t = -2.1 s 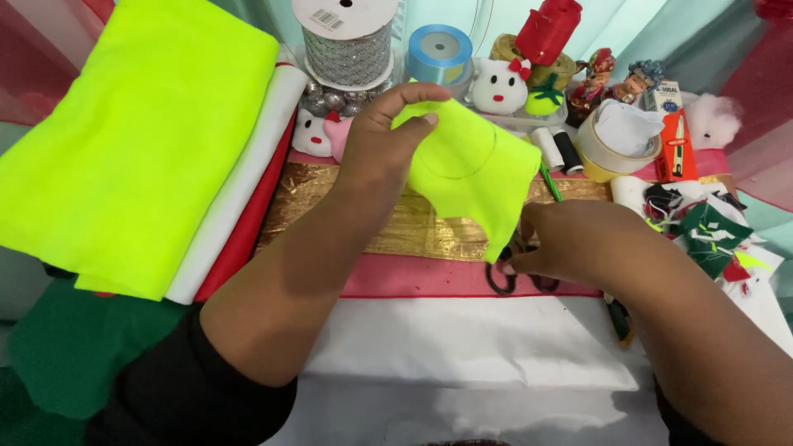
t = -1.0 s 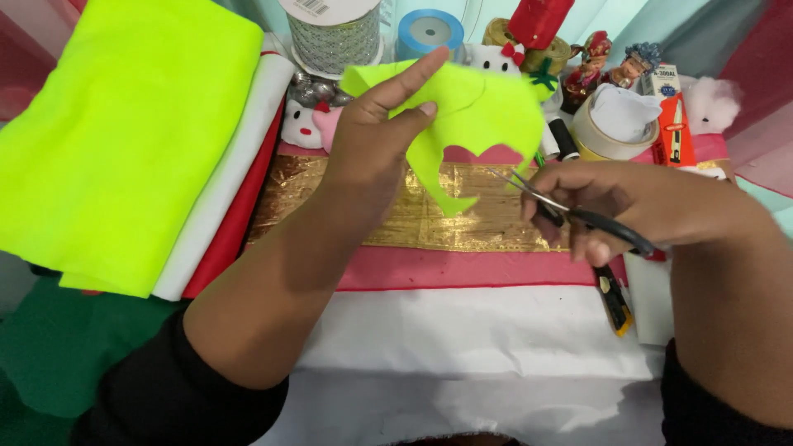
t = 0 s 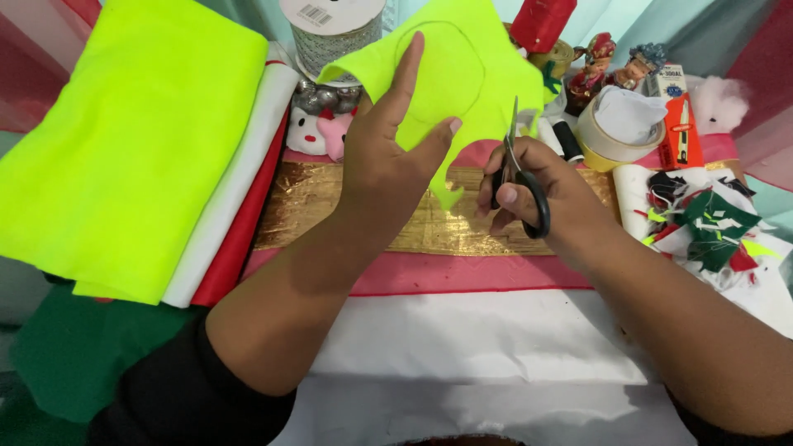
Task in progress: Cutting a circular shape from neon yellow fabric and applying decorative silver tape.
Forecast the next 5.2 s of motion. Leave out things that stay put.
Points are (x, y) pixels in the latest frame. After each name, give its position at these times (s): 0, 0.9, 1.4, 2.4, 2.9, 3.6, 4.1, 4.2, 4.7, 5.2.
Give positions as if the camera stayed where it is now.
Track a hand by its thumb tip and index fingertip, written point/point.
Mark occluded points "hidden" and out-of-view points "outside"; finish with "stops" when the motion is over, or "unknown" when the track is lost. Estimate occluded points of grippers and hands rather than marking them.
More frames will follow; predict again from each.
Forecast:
neon yellow fabric piece with drawn circle: (449, 77) (452, 85) (448, 78) (480, 128) (481, 142) (473, 222) (470, 221) (468, 222) (472, 229) (472, 229)
black-handled scissors: (515, 180) (516, 185) (518, 186) (527, 215) (513, 225) (530, 223) stops
red ribbon roll: (543, 21) (543, 21) (543, 21) (543, 21) (543, 21) (543, 21) (543, 21) (536, 16) (528, 67) (499, 144)
left hand: (454, 122)/(418, 35) (466, 140)/(428, 47) (458, 128)/(416, 40) (451, 155)/(465, 64) (447, 146)/(469, 81) (453, 213)/(450, 163) (412, 215)/(443, 154) (413, 217)/(439, 151) (489, 155)/(462, 91) (492, 168)/(492, 130)
right hand: (500, 192)/(492, 177) (486, 190)/(486, 187) (486, 194)/(495, 183) (528, 220)/(544, 213) (511, 226)/(509, 216) (560, 160)/(549, 146) (547, 45)/(565, 12) (536, 19)/outside (546, 66)/(551, 16) (511, 164)/(505, 110)

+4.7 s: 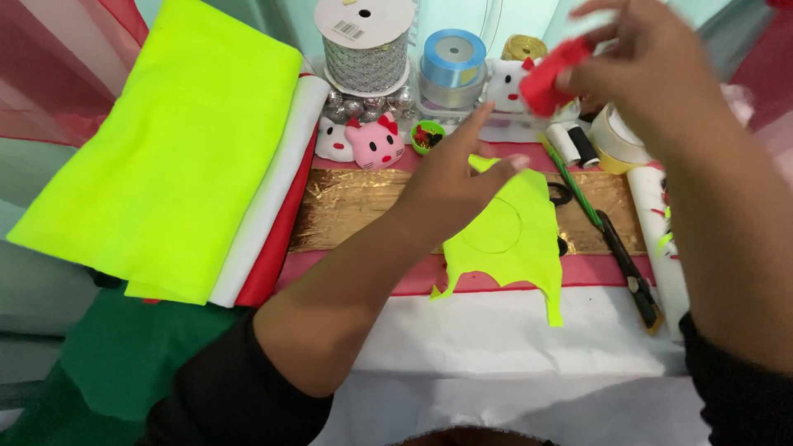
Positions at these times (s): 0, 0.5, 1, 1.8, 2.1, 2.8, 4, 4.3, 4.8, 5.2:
neon yellow fabric piece with drawn circle: (502, 232) (502, 232) (497, 247) (486, 249) (487, 252) (515, 236) stops
red ribbon roll: (555, 77) (531, 149) (506, 212) (491, 213) (490, 219) (527, 157) (515, 165) (529, 159) (506, 197) (487, 198)
left hand: (525, 159)/(491, 100) (525, 171)/(518, 136) (451, 206)/(454, 175) (441, 199)/(457, 183) (439, 212)/(458, 191) (513, 211)/(512, 129) (498, 145)/(489, 145) (454, 178)/(459, 169) (509, 229)/(524, 158) (490, 223)/(503, 173)
right hand: (569, 76)/(573, 30) (538, 168)/(531, 117) (515, 229)/(486, 198) (500, 235)/(471, 188) (499, 243)/(466, 197) (526, 180)/(527, 117) (503, 197)/(514, 142) (526, 186)/(523, 128) (534, 202)/(508, 141) (552, 218)/(534, 170)

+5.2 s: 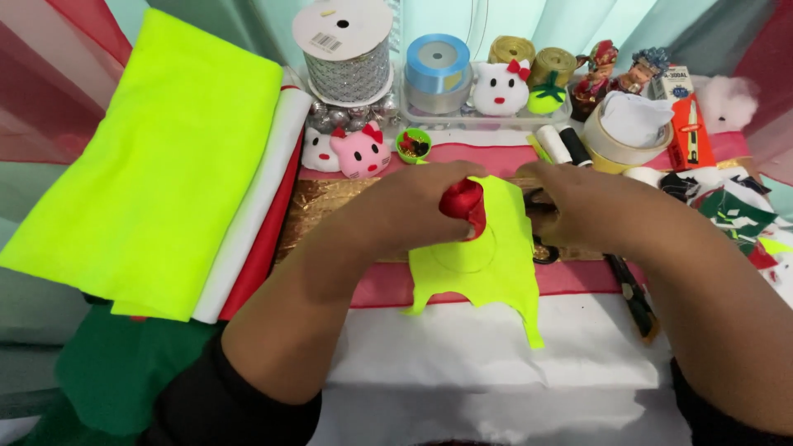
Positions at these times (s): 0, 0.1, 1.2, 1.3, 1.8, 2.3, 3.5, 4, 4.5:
black-handled scissors: (540, 228) (539, 228) (556, 218) (559, 220) (557, 230) stops
red ribbon roll: (463, 206) (461, 213) (464, 203) (467, 207) (473, 228) (470, 229) (472, 233) (460, 185) (420, 124)
gold ribbon roll: (553, 67) (553, 67) (553, 67) (553, 67) (553, 67) (553, 67) (545, 57) (566, 16) (465, 222)
left hand: (469, 231)/(485, 177) (461, 235)/(478, 190) (462, 232)/(488, 162) (460, 236)/(489, 173) (449, 228)/(488, 176) (428, 208)/(449, 203) (501, 208)/(486, 183) (465, 194)/(484, 132) (428, 122)/(398, 60)
right hand: (536, 223)/(519, 172) (536, 221)/(517, 175) (588, 233)/(574, 194) (577, 239)/(572, 195) (520, 211)/(489, 193) (488, 247)/(443, 206) (528, 76)/(545, 29) (561, 27)/outside (461, 241)/(451, 219)

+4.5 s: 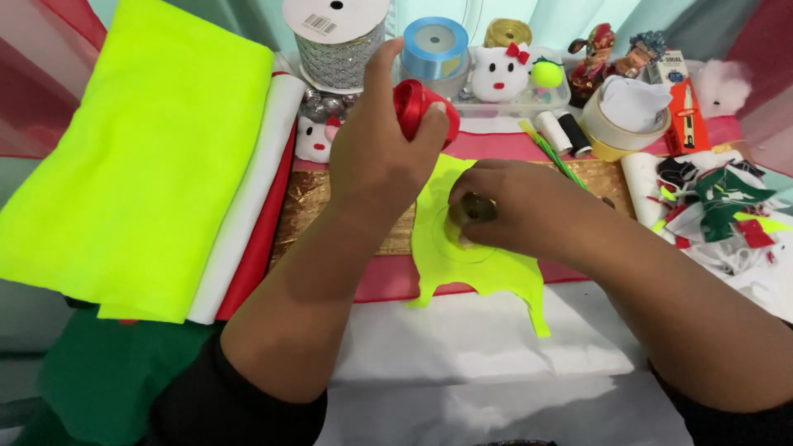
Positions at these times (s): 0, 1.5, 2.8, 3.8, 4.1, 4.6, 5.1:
red ribbon roll: (424, 113) (485, 119) (455, 125) (474, 216) (477, 219) (478, 219) (459, 181)
gold ribbon roll: (472, 213) (477, 221) (472, 222) (555, 134) (550, 136) (534, 146) (513, 185)
left hand: (433, 110)/(400, 46) (505, 155)/(488, 96) (469, 154)/(454, 103) (464, 241)/(473, 217) (465, 244)/(477, 218) (462, 242)/(479, 214) (454, 207)/(447, 188)
right hand: (466, 234)/(454, 211) (494, 156)/(495, 113) (481, 238)/(462, 202) (559, 146)/(553, 105) (556, 147)/(548, 105) (562, 159)/(532, 118) (538, 192)/(502, 147)

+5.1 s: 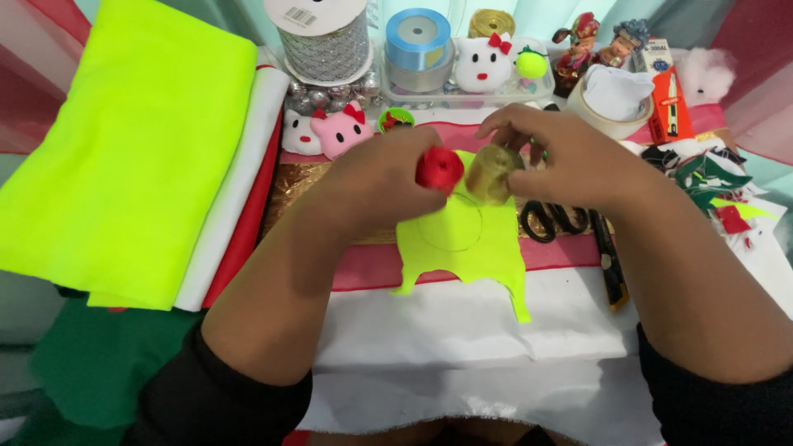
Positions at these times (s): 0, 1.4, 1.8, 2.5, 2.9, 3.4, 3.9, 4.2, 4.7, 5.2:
red ribbon roll: (439, 170) (435, 131) (474, 140) (467, 139) (466, 138) (464, 147) (468, 150) (468, 150) (468, 151) (470, 145)
gold ribbon roll: (493, 173) (454, 216) stops
left hand: (433, 195)/(427, 177) (444, 161)/(428, 116) (478, 168)/(476, 102) (468, 168)/(468, 112) (466, 170)/(465, 112) (468, 176)/(465, 119) (465, 178)/(467, 123) (466, 179)/(467, 122) (466, 180)/(471, 124) (470, 174)/(468, 115)
right hand: (517, 180)/(483, 136) (487, 163)/(481, 139) (472, 168)/(473, 91) (474, 171)/(479, 91) (472, 167)/(482, 87) (480, 173)/(467, 101) (480, 174)/(464, 101) (483, 175)/(465, 100) (482, 179)/(464, 104) (479, 175)/(469, 98)

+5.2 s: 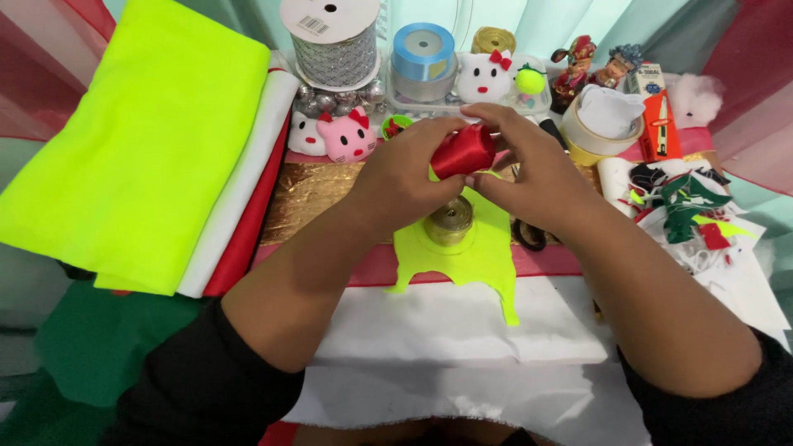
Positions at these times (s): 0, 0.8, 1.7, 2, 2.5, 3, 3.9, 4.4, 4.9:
red ribbon roll: (463, 151) (466, 155) (559, 21) (532, 32) (528, 41) (523, 51) (523, 52) (511, 1) (493, 17)
left hand: (463, 179)/(464, 124) (462, 182)/(470, 131) (463, 187)/(469, 153) (461, 188)/(466, 160) (460, 190)/(467, 163) (456, 185)/(463, 162) (448, 238)/(452, 191) (447, 237)/(454, 194) (448, 237)/(463, 172)
right hand: (471, 180)/(464, 108) (459, 177)/(464, 109) (537, 42)/outside (524, 61)/outside (528, 68)/(533, 15) (552, 47)/(554, 28) (526, 55)/(528, 28) (508, 9)/outside (493, 25)/outside

